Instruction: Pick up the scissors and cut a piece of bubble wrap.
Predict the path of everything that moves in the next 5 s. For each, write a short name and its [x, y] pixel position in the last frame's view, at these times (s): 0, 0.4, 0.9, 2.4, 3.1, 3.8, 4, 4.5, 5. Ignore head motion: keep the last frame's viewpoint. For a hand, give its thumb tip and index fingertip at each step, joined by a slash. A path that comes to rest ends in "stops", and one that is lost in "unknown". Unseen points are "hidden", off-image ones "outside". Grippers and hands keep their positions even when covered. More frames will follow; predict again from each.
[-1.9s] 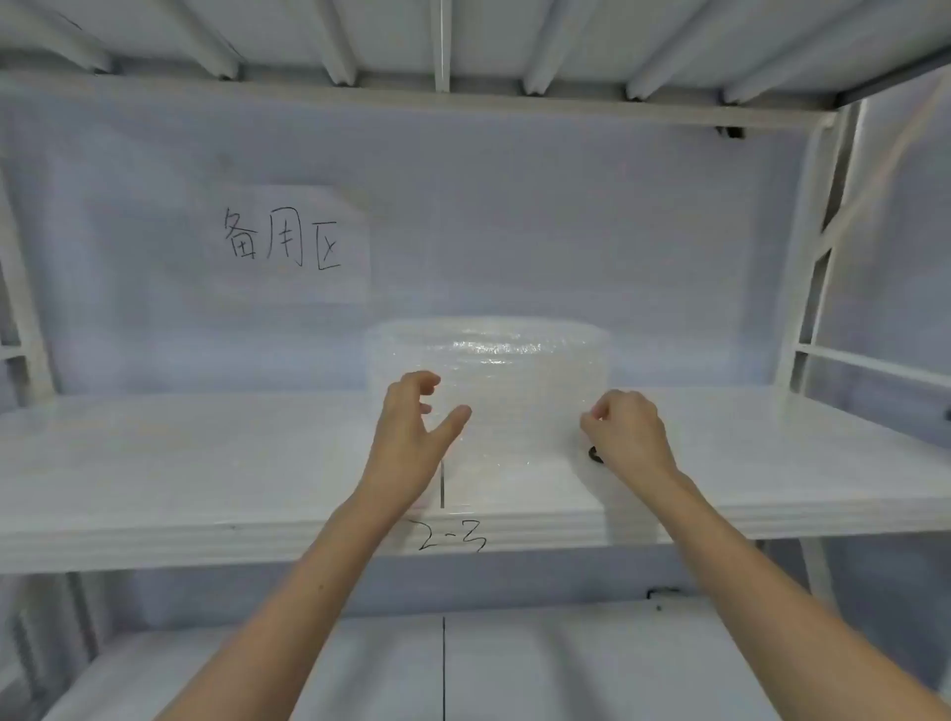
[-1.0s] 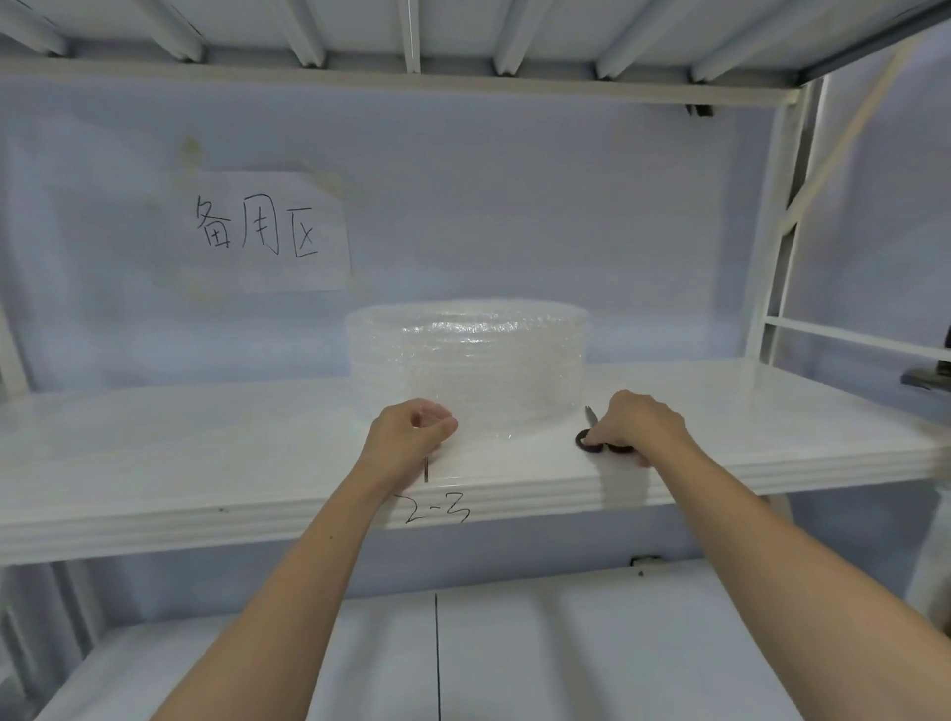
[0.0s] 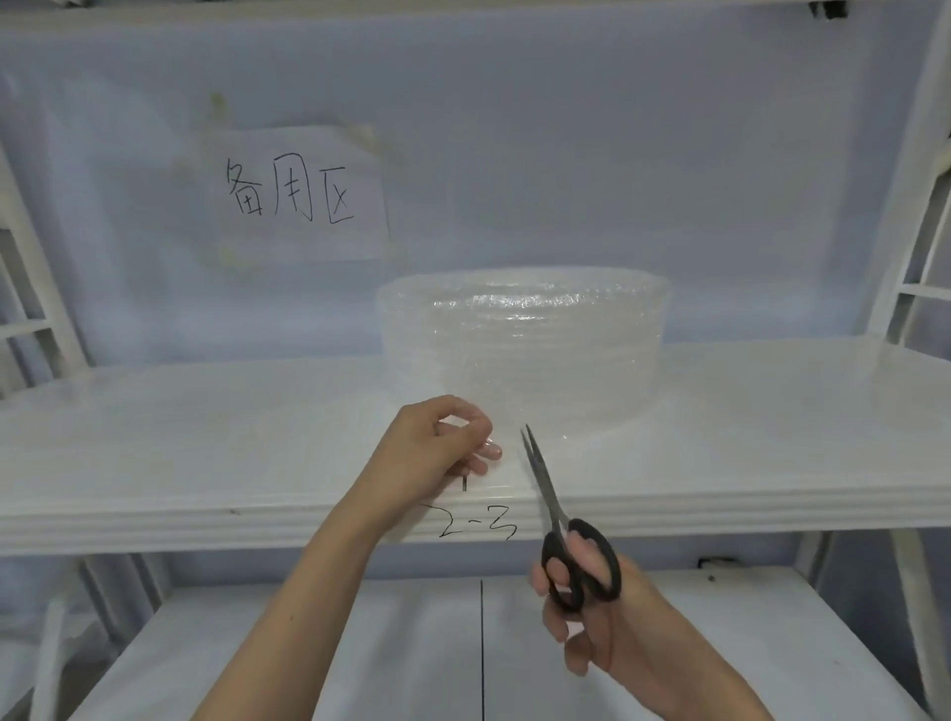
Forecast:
black-handled scissors: [560, 528] [533, 524] [520, 486] [499, 509] [492, 482] [493, 461] [492, 461] [491, 442] [479, 432]
left hand: [489, 421]/[488, 430] [482, 420]/[485, 426] [482, 429]/[479, 434] [462, 452]/[467, 461] [466, 452]/[465, 467] [467, 418]/[469, 432] [463, 416]/[466, 431] [466, 434]/[471, 448] [425, 353]/[452, 404]
right hand: [552, 550]/[554, 593] [534, 538]/[529, 599] [527, 495]/[509, 555] [487, 512]/[497, 570] [481, 496]/[492, 548] [479, 469]/[501, 533] [483, 481]/[497, 536] [489, 444]/[494, 511] [474, 445]/[481, 502]

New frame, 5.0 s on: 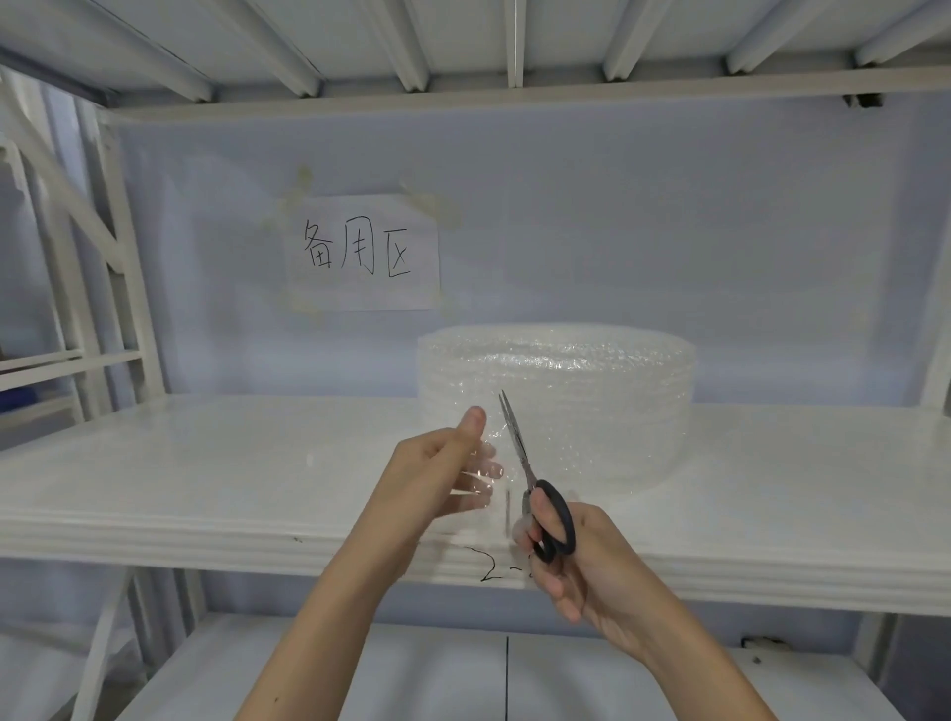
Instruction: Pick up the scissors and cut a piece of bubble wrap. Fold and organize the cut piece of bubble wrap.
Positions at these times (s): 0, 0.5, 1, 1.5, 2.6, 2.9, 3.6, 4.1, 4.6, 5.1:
black-handled scissors: [532, 483] [526, 469] [524, 462] [521, 447] [589, 395] [691, 446] [675, 498] stops
small bubble wrap piece: [490, 491] [496, 500] [493, 498] [494, 511] [411, 563] [436, 553] [413, 516] [369, 502] [362, 490] [361, 494]
left hand: [483, 408]/[501, 454] [502, 435]/[504, 448] [499, 439]/[501, 454] [504, 451]/[506, 468] [445, 485]/[446, 500] [466, 474]/[471, 489] [453, 458]/[461, 467] [396, 482]/[406, 461] [373, 492]/[402, 461] [354, 489]/[396, 453]
right hand: [525, 494]/[527, 550] [508, 477]/[514, 531] [515, 468]/[523, 519] [509, 449]/[510, 501] [557, 421]/[545, 430] [672, 451]/[689, 512] [442, 494]/[446, 497] [411, 477]/[402, 484] [414, 471]/[399, 476] [408, 460]/[398, 467]

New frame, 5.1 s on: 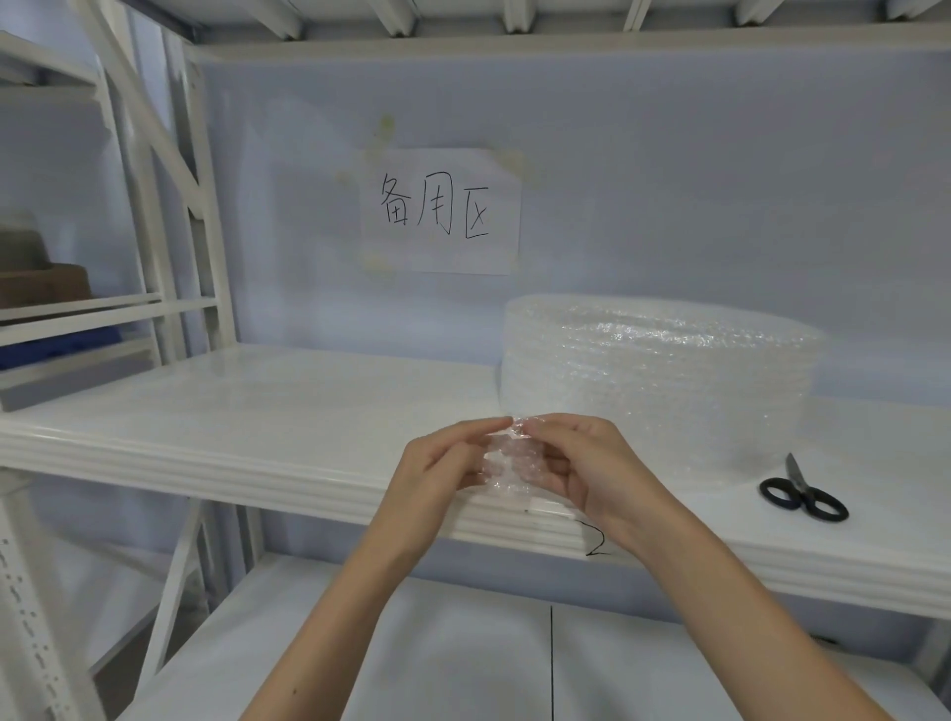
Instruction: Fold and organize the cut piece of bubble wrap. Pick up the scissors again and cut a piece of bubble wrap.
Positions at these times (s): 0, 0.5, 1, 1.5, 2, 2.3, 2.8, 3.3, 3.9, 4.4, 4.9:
black-handled scissors: [802, 494] [802, 494] [802, 494] [802, 494] [790, 486] [808, 495] [851, 503] [858, 538] [742, 591] [694, 533] [688, 541]
small bubble wrap piece: [513, 458] [441, 429] [377, 431] [415, 447] stops
left hand: [475, 452]/[516, 419] [432, 437]/[435, 444] [348, 443]/[361, 445] [430, 416]/[433, 408] [640, 440]/[630, 439] [662, 456]/[670, 459] [639, 462]/[642, 472] [656, 482]/[653, 473] [648, 462]/[645, 471] [644, 463]/[642, 473] [643, 469]/[637, 482]
right hand: [521, 427]/[509, 433] [461, 410]/[459, 413] [408, 425]/[413, 422] [472, 411]/[464, 428] [814, 460]/[832, 494] [825, 473]/[866, 497] [844, 504]/[910, 515] [866, 565]/[847, 590] [757, 588]/[747, 668] [704, 533]/[687, 594] [685, 551]/[696, 600]

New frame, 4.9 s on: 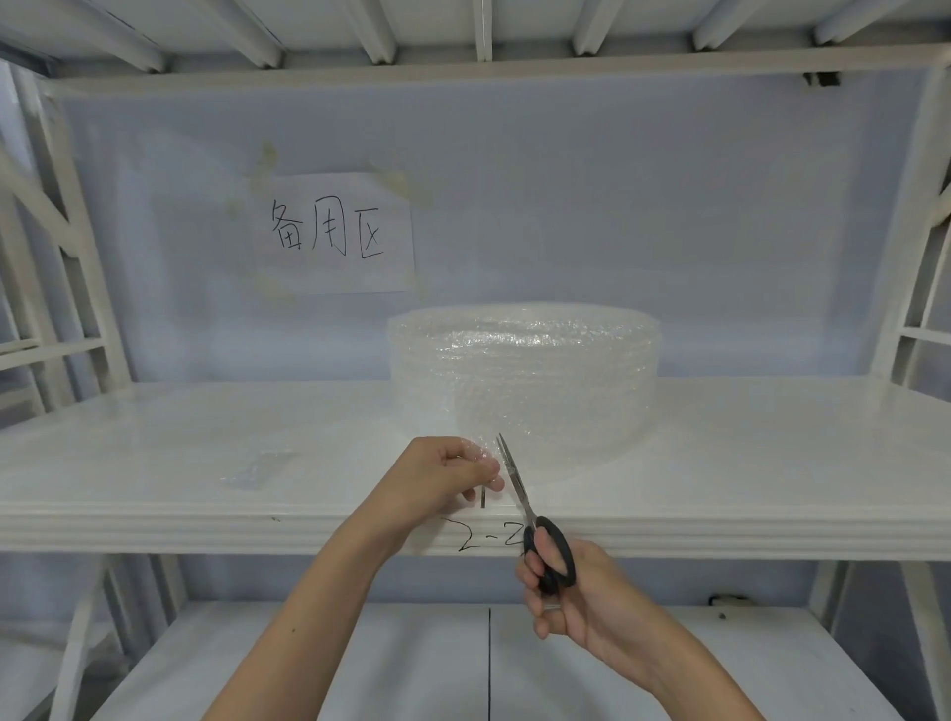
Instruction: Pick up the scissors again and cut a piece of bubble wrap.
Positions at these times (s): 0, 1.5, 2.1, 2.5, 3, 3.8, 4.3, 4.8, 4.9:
black-handled scissors: [533, 522] [534, 488] [524, 475] [525, 473] [514, 450] [505, 437] [505, 429] [504, 416] [504, 406]
left hand: [497, 462]/[496, 475] [503, 442]/[511, 465] [496, 433]/[506, 465] [497, 423]/[503, 448] [493, 429]/[501, 457] [482, 381]/[483, 407] [475, 395]/[482, 418] [482, 407]/[484, 431] [486, 412]/[488, 434]
right hand: [523, 531]/[536, 575] [525, 482]/[536, 544] [512, 477]/[531, 532] [513, 476]/[533, 531] [504, 456]/[516, 510] [494, 442]/[506, 493] [492, 434]/[510, 482] [497, 418]/[507, 471] [497, 408]/[504, 463]

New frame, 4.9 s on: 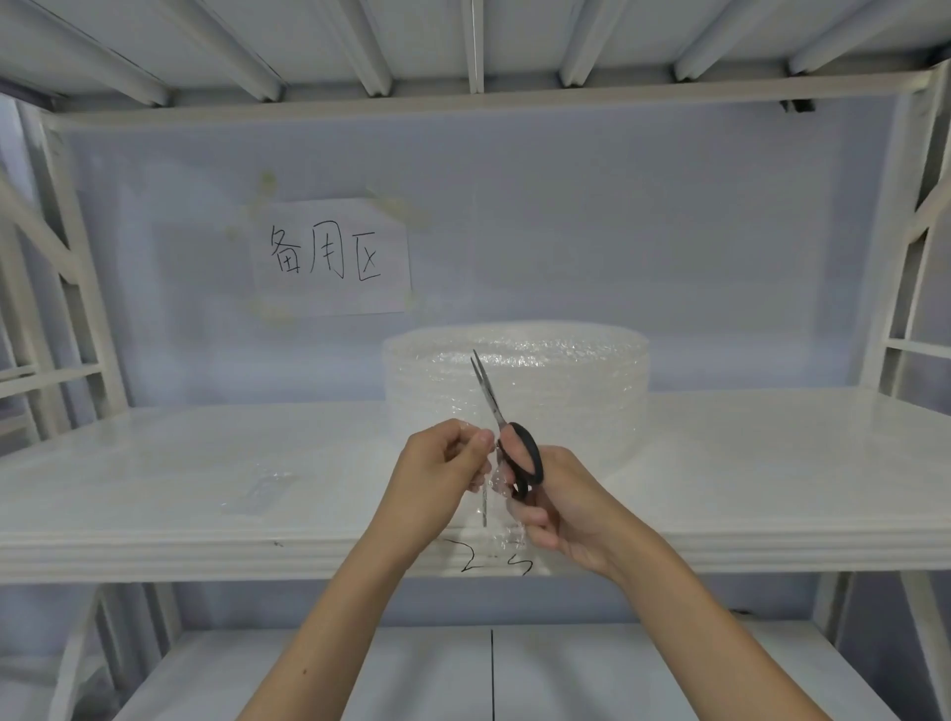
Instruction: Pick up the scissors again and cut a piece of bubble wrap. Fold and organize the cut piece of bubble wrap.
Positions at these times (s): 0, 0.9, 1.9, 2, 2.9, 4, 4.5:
black-handled scissors: [505, 428] [659, 475] stops
small bubble wrap piece: [480, 464] [469, 455] [440, 490] [438, 489] [438, 478] [413, 468] [331, 472]
left hand: [486, 432]/[488, 454] [478, 434]/[495, 449] [431, 469]/[442, 458] [427, 474]/[440, 456] [431, 483]/[446, 448] [404, 479]/[410, 494] [317, 477]/[314, 455]
right hand: [497, 430]/[506, 483] [674, 454]/[693, 497] [449, 462]/[441, 470] [448, 459]/[437, 466] [449, 465]/[437, 468] [421, 448]/[415, 455] [342, 458]/[339, 459]

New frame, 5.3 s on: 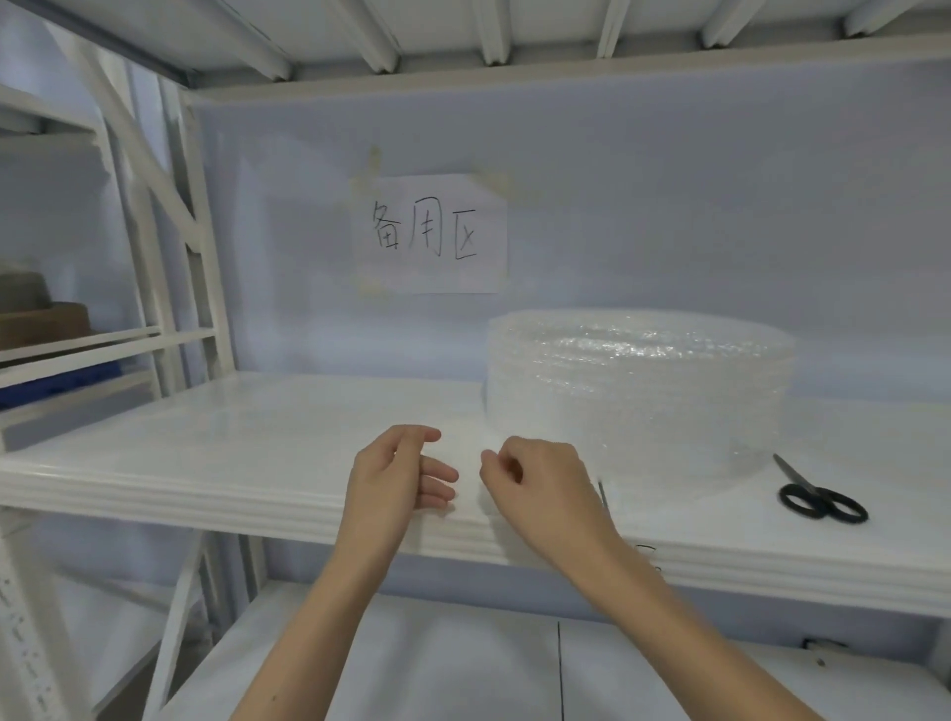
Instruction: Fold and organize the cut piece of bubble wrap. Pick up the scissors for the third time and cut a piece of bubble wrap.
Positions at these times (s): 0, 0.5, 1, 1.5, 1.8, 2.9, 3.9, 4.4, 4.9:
black-handled scissors: [816, 495] [810, 482] [848, 510] [832, 558] [763, 615] [689, 555] [692, 531] [690, 534] [698, 517]
left hand: [414, 436]/[442, 436] [625, 440]/[608, 431] [651, 462]/[658, 467] [660, 491]/[665, 493] [628, 482]/[639, 483] [629, 479]/[628, 495] [655, 501]/[649, 509] [654, 435]/[636, 473] [635, 462]/[640, 484]
right hand: [490, 450]/[511, 491] [808, 480]/[827, 494] [847, 513]/[903, 519] [822, 574]/[802, 608] [753, 639]/[755, 675] [677, 561]/[689, 610] [681, 534]/[687, 591] [669, 541]/[682, 596] [690, 513]/[691, 578]

